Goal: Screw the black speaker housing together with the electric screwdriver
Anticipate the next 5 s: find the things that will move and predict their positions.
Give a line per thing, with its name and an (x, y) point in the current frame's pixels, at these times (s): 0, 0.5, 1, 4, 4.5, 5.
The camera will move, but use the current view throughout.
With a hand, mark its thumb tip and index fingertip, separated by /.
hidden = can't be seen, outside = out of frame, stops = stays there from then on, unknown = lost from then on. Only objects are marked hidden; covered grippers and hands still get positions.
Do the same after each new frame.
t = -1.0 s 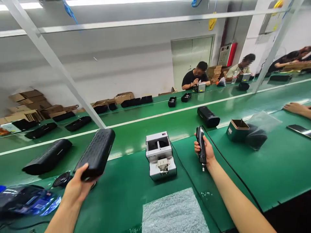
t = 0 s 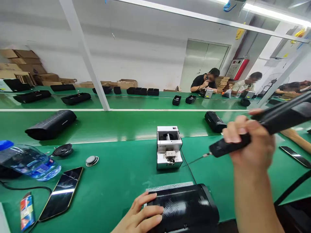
black corded electric screwdriver: (260, 127) (190, 123) (182, 125) (197, 124) (191, 122) (195, 137)
left hand: (152, 232)/(161, 217) (169, 216)/(162, 183) outside/(152, 186) unknown
right hand: (240, 124)/(253, 116) (173, 124)/(179, 121) (163, 133)/(166, 125) (175, 124)/(184, 125) (174, 123)/(181, 120) (175, 136)/(180, 130)

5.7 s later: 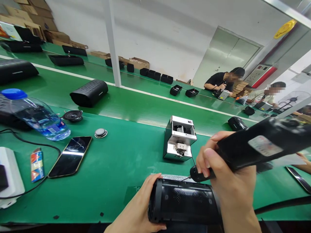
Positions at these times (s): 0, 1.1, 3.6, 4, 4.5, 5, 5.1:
black corded electric screwdriver: (245, 149) (281, 142) (259, 165) (237, 124) (239, 126) outside outside
right hand: (203, 147)/(212, 141) (227, 134)/(241, 131) (227, 156)/(230, 152) (211, 117)/(219, 119) (215, 122)/(222, 120) (279, 152)/(298, 148) (275, 152)/(293, 149)

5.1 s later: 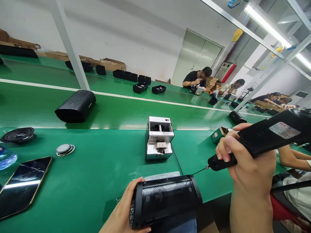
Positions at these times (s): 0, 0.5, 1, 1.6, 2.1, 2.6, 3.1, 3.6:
black corded electric screwdriver: (258, 139) (231, 149) (230, 149) (241, 150) (212, 152) (211, 150) (232, 128) (197, 117)
left hand: (140, 225)/(140, 179) (138, 226)/(141, 181) (143, 223)/(139, 181) (141, 227)/(141, 181) (145, 228)/(142, 181) (141, 228)/(140, 181) (146, 222)/(141, 180) (149, 220)/(143, 175)
right hand: (224, 135)/(234, 130) (206, 146)/(214, 147) (207, 148)/(214, 149) (223, 141)/(236, 133) (187, 152)/(192, 147) (184, 155)/(191, 154) (198, 126)/(209, 123) (173, 116)/(181, 114)

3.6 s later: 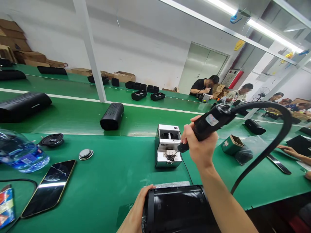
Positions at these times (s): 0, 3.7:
black corded electric screwdriver: (207, 126) (253, 174)
right hand: (184, 125)/(191, 123) (210, 182)/(199, 155)

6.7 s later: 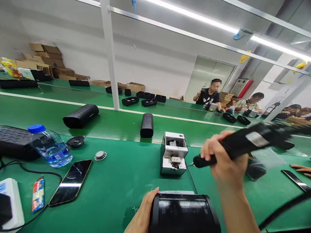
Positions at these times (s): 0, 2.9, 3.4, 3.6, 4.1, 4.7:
black corded electric screwdriver: (236, 145) (272, 195) (201, 132) (200, 131) (201, 136) outside
left hand: (158, 225)/(155, 188) outside/(158, 190) (156, 227)/(156, 188) (156, 226)/(157, 188) outside/(157, 189) (156, 227)/(156, 189)
right hand: (210, 139)/(220, 140) (275, 188)/(267, 176) (186, 129)/(193, 128) (185, 128)/(191, 127) (186, 135)/(192, 133) outside

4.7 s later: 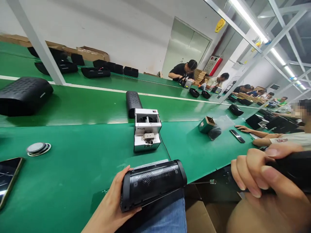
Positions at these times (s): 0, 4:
black corded electric screwdriver: (282, 173) (172, 135)
right hand: (257, 159)/(270, 157) (170, 120)/(171, 127)

